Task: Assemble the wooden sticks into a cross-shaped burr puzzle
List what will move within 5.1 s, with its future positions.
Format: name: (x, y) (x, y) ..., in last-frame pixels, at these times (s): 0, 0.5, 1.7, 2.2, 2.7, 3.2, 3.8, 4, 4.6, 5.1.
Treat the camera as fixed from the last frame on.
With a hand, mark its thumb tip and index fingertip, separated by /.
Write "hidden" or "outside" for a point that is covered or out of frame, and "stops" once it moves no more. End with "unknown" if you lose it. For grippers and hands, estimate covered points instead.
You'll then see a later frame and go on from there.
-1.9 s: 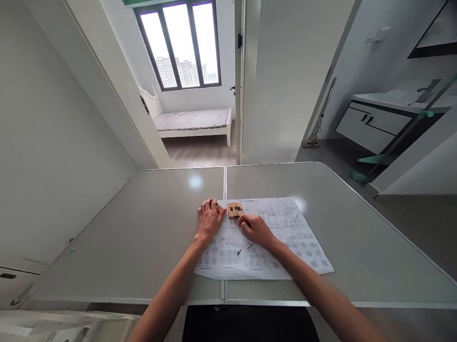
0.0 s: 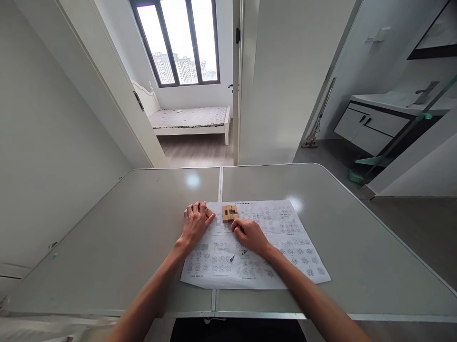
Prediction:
reddish-brown notched wooden slat: (208, 213) (207, 213) (220, 233) (223, 234) (222, 233) (223, 230) (218, 225) stops
left hand: (213, 215)/(208, 203) (210, 215)/(203, 203) (216, 254)/(212, 223) (213, 252)/(210, 226) (213, 253)/(208, 224) (206, 250)/(202, 226) (206, 250)/(203, 224) (206, 250)/(203, 226) (206, 243)/(203, 225) (200, 227)/(203, 226)
right hand: (238, 229)/(233, 233) (238, 230)/(234, 234) (224, 245)/(222, 236) (223, 253)/(225, 238) (227, 249)/(225, 236) (230, 241)/(227, 236) (219, 253)/(213, 241) (218, 253)/(212, 242) (221, 260)/(221, 250) (224, 249)/(219, 245)

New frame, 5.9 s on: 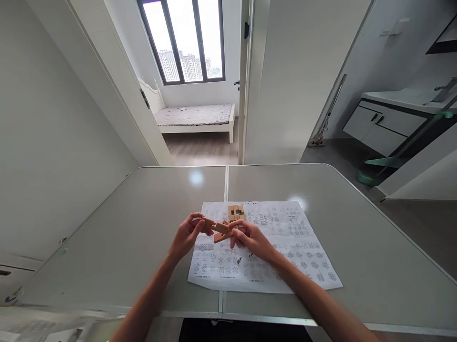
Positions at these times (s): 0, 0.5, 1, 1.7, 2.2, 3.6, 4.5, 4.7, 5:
reddish-brown notched wooden slat: (215, 227) (218, 228) (215, 237) (217, 233) (224, 227) (229, 209) (232, 215) stops
reddish-brown slotted wooden slat: (224, 236) (224, 238) (227, 235) (224, 240) (228, 235) (236, 213) (241, 217) stops
left hand: (204, 221)/(204, 220) (207, 221)/(211, 220) (210, 225)/(216, 221) (210, 225)/(214, 220) (216, 220)/(221, 216) (221, 202)/(226, 204) (226, 210)/(229, 214) stops
right hand: (233, 230)/(228, 230) (234, 228)/(228, 231) (232, 231)/(227, 233) (231, 232)/(227, 235) (236, 225)/(232, 227) (241, 211)/(240, 200) (235, 234)/(241, 200) stops

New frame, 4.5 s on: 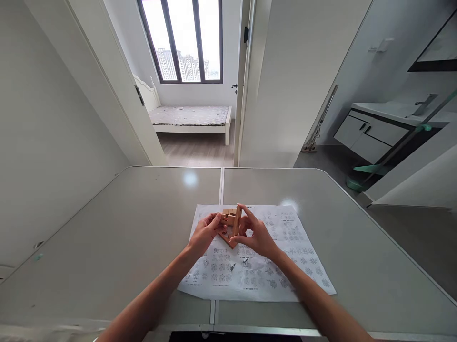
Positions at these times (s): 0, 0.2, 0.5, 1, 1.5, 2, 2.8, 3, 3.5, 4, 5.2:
reddish-brown slotted wooden slat: (237, 221) (237, 223) (237, 222) (236, 223) (237, 223) (236, 223) (234, 221) (230, 220) (226, 218) (224, 217) (229, 211)
reddish-brown notched wooden slat: (228, 238) (228, 238) (228, 238) (228, 238) (228, 238) (228, 238) (228, 238) (228, 238) (225, 237) (221, 245) (242, 210)
left hand: (222, 214)/(225, 218) (223, 216)/(226, 219) (222, 215)/(225, 218) (223, 215)/(226, 217) (224, 216)/(227, 218) (224, 217)/(228, 219) (226, 217)/(227, 217) (222, 214)/(223, 214) (218, 211)/(220, 212) (216, 209)/(218, 211) (226, 220)/(225, 220)
right hand: (231, 240)/(238, 204) (233, 242)/(236, 205) (231, 241)/(237, 204) (232, 242)/(237, 204) (231, 241)/(237, 204) (232, 241)/(237, 204) (233, 236)/(236, 204) (232, 235)/(235, 228) (232, 244)/(237, 239) (231, 250)/(235, 247) (245, 219)/(243, 225)

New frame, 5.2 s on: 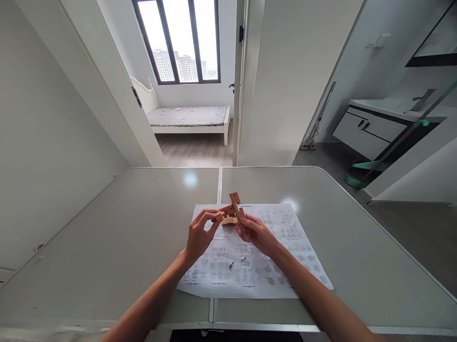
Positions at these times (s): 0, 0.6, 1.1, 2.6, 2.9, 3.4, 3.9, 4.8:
reddish-brown notched wooden slat: (224, 213) (223, 215) (223, 216) (225, 218) (241, 207) (271, 199) (277, 201) (278, 201)
reddish-brown slotted wooden slat: (226, 210) (226, 212) (225, 213) (236, 218) (242, 207) (272, 199) (277, 201) (280, 201)
reddish-brown notched wooden slat: (238, 209) (237, 210) (235, 212) (231, 222) (242, 209) (271, 198) (277, 200) (278, 201)
left hand: (222, 219)/(222, 220) (223, 221)/(223, 219) (223, 220)/(223, 220) (224, 222)/(227, 217) (215, 213)/(220, 209) (221, 217)/(223, 219) stops
right hand: (242, 218)/(240, 224) (241, 222)/(241, 228) (240, 224)/(241, 230) (232, 230)/(232, 241) (244, 213)/(243, 226) (270, 198)/(272, 206) (275, 198)/(278, 205) (268, 198)/(269, 209)

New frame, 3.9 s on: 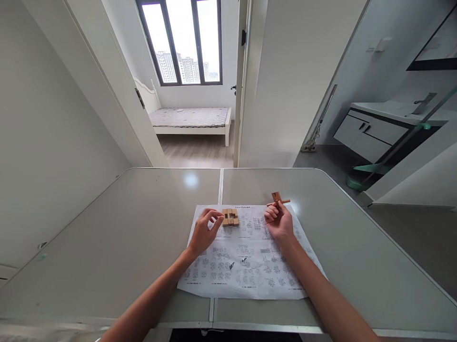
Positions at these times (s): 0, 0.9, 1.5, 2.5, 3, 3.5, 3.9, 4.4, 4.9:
pale notched wooden stick: (225, 218) (225, 218) (226, 211) (224, 210) (222, 209) (220, 207) (217, 206) (212, 201) (207, 203)
pale notched wooden stick: (236, 218) (236, 218) (235, 212) (236, 212) (235, 212) (234, 212) (234, 212) (236, 212) (225, 211)
left hand: (222, 217)/(224, 219) (221, 215)/(222, 218) (228, 223)/(227, 211) (226, 224)/(227, 218) (227, 225)/(228, 213) (225, 229)/(224, 209) (221, 227)/(218, 208) (220, 223)/(217, 202) (220, 222)/(216, 204)
right hand: (276, 199)/(279, 207) (269, 199)/(270, 210) (237, 226)/(237, 212) (238, 224)/(235, 218) (237, 223)/(235, 218) (237, 223)/(234, 217) (237, 222)/(235, 214) (238, 221)/(239, 206) (224, 220)/(228, 203)

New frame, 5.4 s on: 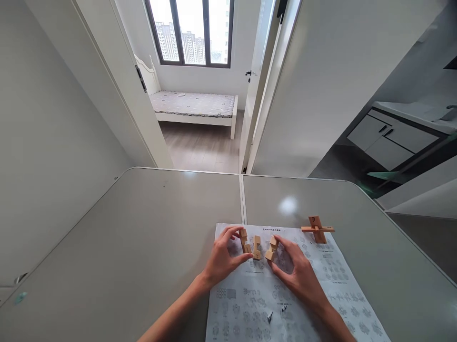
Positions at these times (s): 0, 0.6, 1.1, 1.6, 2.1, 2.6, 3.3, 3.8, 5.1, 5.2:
pale notched wooden stick: (245, 241) (244, 238) (245, 237) (248, 238) (254, 232) (267, 230) (267, 232) (268, 233) stops
pale notched wooden stick: (257, 247) (257, 247) (257, 247) (257, 246) (273, 232) (274, 227) (268, 232) (266, 233) (264, 235) (263, 236)
left hand: (253, 256)/(246, 231) (249, 252)/(245, 227) (250, 250)/(246, 226) (252, 249)/(248, 227) (260, 245)/(253, 221) (272, 242)/(265, 219) (269, 245)/(266, 220) (270, 246)/(268, 222) (267, 230)/(266, 225) (267, 230)/(266, 226)
right hand: (274, 261)/(275, 237) (278, 257)/(280, 236) (269, 256)/(266, 234) (265, 242)/(253, 236) (278, 230)/(272, 229) (287, 229)/(279, 228) (285, 232)/(273, 229) (280, 233)/(274, 229) stops

